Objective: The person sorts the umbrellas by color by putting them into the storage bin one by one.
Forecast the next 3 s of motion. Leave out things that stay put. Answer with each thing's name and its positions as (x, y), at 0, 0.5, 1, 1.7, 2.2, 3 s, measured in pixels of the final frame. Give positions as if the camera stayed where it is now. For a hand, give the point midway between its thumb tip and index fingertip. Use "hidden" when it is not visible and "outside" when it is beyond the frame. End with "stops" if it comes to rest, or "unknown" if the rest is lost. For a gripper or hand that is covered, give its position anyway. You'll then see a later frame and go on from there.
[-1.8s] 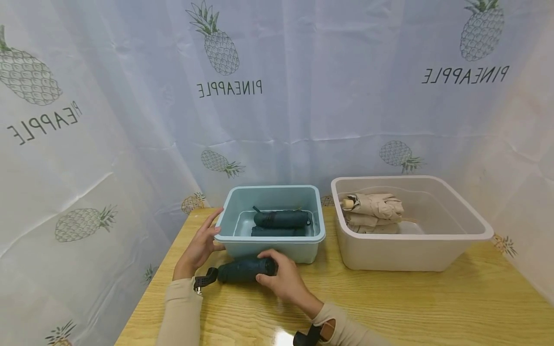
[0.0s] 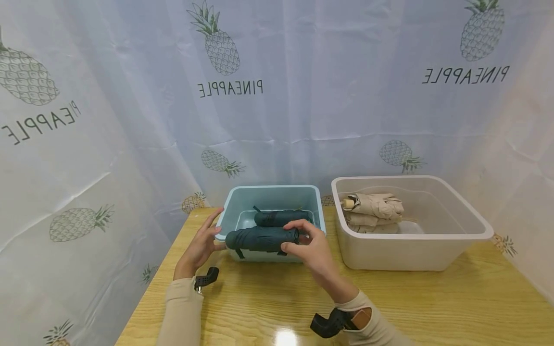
dark teal folded umbrella: (262, 239) (276, 225) (276, 213) (280, 195) (279, 198) hidden
right hand: (283, 240) (299, 226) (299, 210) (296, 188) (296, 188) unknown

